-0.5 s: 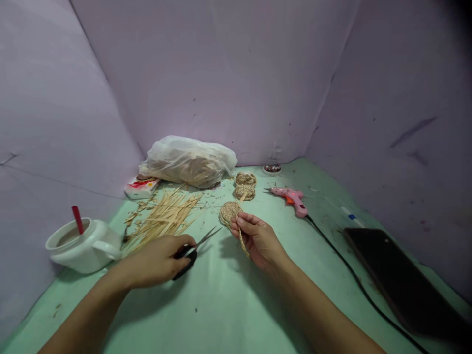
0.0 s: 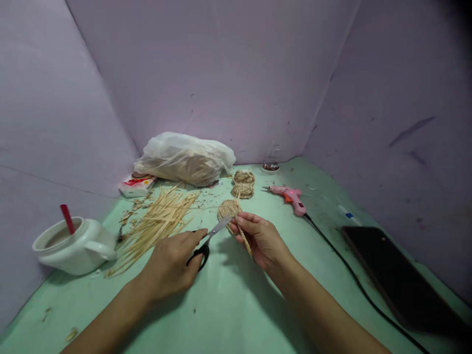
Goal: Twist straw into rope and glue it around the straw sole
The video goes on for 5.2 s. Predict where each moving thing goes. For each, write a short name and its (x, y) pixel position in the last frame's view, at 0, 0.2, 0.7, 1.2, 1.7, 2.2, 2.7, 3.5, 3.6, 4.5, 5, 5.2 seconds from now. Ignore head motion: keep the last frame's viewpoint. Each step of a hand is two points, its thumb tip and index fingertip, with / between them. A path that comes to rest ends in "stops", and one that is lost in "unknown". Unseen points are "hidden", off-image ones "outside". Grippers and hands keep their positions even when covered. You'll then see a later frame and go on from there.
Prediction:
black-handled scissors: (206, 242) (207, 242) (204, 241) (203, 241) (203, 244) (196, 235) (213, 257) (207, 251) (205, 251) (209, 253) stops
twisted straw rope: (244, 239) (245, 240) (249, 241) (256, 243) (246, 240) (241, 237) (240, 230) stops
left hand: (198, 253)/(208, 234) (198, 254)/(209, 235) (193, 253)/(206, 233) (192, 252)/(205, 233) (191, 253)/(206, 237) (193, 247)/(200, 230) (211, 271)/(222, 265) (211, 266)/(223, 255) (211, 268)/(221, 258) (206, 267)/(217, 253) (213, 273)/(219, 259) (212, 274)/(217, 258)
right hand: (236, 220)/(240, 216) (234, 223)/(238, 217) (235, 221)/(238, 216) (236, 225)/(236, 216) (237, 227)/(235, 215) (232, 226)/(229, 221) (233, 221)/(232, 222) (228, 230)/(226, 234) (228, 229)/(227, 234) (224, 236)/(228, 245) (225, 233)/(228, 240) (226, 233)/(229, 241)

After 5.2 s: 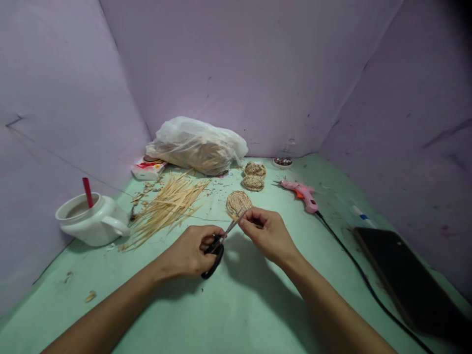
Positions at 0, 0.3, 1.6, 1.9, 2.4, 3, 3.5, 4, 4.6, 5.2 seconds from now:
black-handled scissors: (221, 241) (219, 241) (216, 233) (188, 212) (219, 229) (230, 239) (227, 229) (225, 226) stops
twisted straw rope: (250, 221) (248, 227) (248, 224) (257, 241) (256, 238) (257, 232) (247, 241) (244, 243) stops
left hand: (221, 257)/(226, 244) (219, 258)/(223, 241) (217, 242)/(220, 228) (200, 211)/(197, 205) (222, 245)/(225, 231) (219, 253)/(229, 226) (220, 247)/(227, 220) (216, 242)/(224, 217) (217, 242)/(226, 219) (216, 240)/(223, 215)
right hand: (238, 220)/(241, 228) (234, 225)/(234, 234) (235, 223)/(238, 229) (240, 217)/(236, 211) (244, 214)/(247, 204) (252, 207)/(259, 204) (242, 216)/(250, 213) (240, 220)/(251, 218) (241, 217)/(251, 217) (238, 221)/(251, 221)

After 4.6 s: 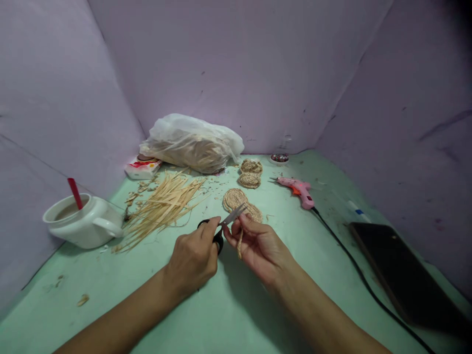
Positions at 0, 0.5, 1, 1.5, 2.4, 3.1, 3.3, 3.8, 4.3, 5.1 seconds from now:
black-handled scissors: (221, 225) (219, 223) (220, 226) (218, 223) (201, 222) (198, 221) (210, 242) (217, 252) (217, 250) (213, 249)
twisted straw rope: (240, 242) (238, 244) (240, 243) (238, 245) (236, 248) (240, 235) (251, 234) (230, 241) (230, 240) (229, 250)
left hand: (212, 241)/(220, 217) (211, 239)/(217, 213) (212, 240)/(221, 218) (210, 238)/(218, 213) (216, 230)/(210, 219) (214, 232)/(212, 222) (221, 246)/(230, 243) (229, 259)/(233, 265) (222, 268)/(222, 270) (216, 266)/(217, 267)
right hand: (235, 216)/(246, 215) (232, 219)/(246, 219) (235, 217)/(248, 217) (233, 219)/(246, 219) (217, 233)/(226, 230) (229, 223)/(231, 224) (245, 206)/(247, 207) (230, 218)/(235, 219) (226, 222)/(231, 228) (226, 226)/(231, 232)

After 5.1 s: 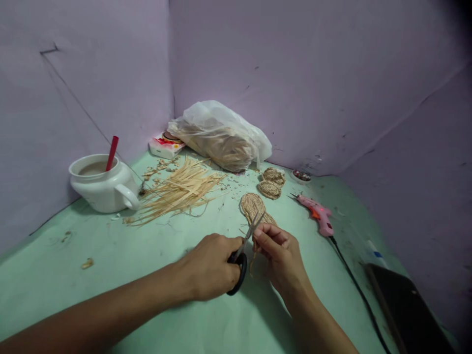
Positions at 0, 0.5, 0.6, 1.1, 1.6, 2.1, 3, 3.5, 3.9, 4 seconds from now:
black-handled scissors: (241, 251) (242, 252) (231, 234) (203, 206) (182, 185) stops
woven straw sole: (256, 211) (256, 211) (256, 211) (256, 211) (256, 211) (256, 211) (256, 213) (257, 223) stops
twisted straw rope: (253, 257) (254, 256) (252, 256) (311, 247) (301, 247) (278, 267) (278, 267) (278, 267) (276, 260) (277, 255)
left hand: (235, 268)/(237, 270) (236, 268)/(242, 266) (230, 249)/(233, 247) (195, 213)/(195, 214) (184, 188)/(180, 190) (185, 186)/(180, 184) (186, 186)/(176, 187) (250, 209)/(259, 205) (244, 224)/(242, 227) (243, 225)/(243, 228)
right hand: (253, 230)/(255, 237) (251, 230)/(253, 237) (252, 229)/(253, 235) (327, 204)/(326, 207) (339, 221)/(327, 224) (292, 234)/(283, 230) (270, 235)/(268, 231) (285, 248)/(275, 232) (304, 263)/(297, 266) (310, 258)/(300, 258)

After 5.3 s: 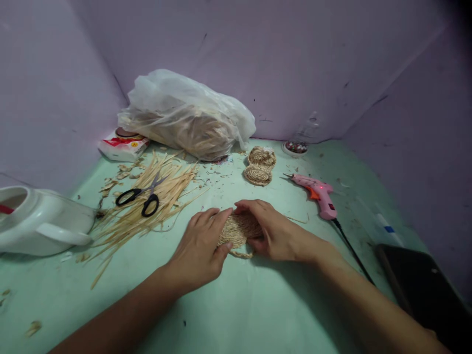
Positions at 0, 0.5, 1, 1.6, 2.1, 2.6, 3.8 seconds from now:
woven straw sole: (237, 229) (239, 231) (240, 231) (243, 232) (245, 229) (240, 225) (239, 209)
twisted straw rope: (245, 256) (246, 255) (245, 255) (247, 255) (261, 254) (265, 256) (284, 192)
left hand: (226, 242)/(233, 212) (226, 244)/(235, 223) (225, 251)/(243, 233) (228, 247)/(244, 232) (227, 242)/(236, 232) (221, 223)/(220, 217) (218, 226)/(204, 216)
right hand: (255, 241)/(235, 207) (255, 238)/(241, 217) (253, 238)/(245, 220) (254, 238)/(255, 223) (269, 231)/(266, 203) (272, 245)/(265, 236) (311, 202)/(324, 206)

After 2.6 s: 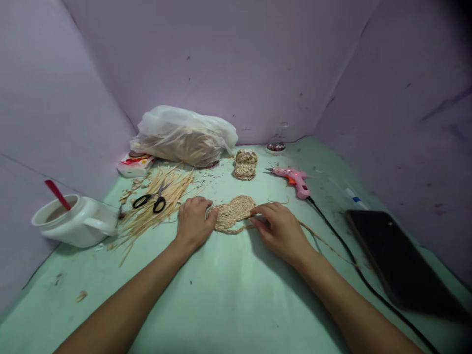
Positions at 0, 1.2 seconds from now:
woven straw sole: (232, 211) (223, 192)
twisted straw rope: (249, 227) (250, 173)
left hand: (215, 209)/(215, 206) (208, 204)/(198, 201)
right hand: (255, 220)/(250, 215) (290, 187)/(298, 188)

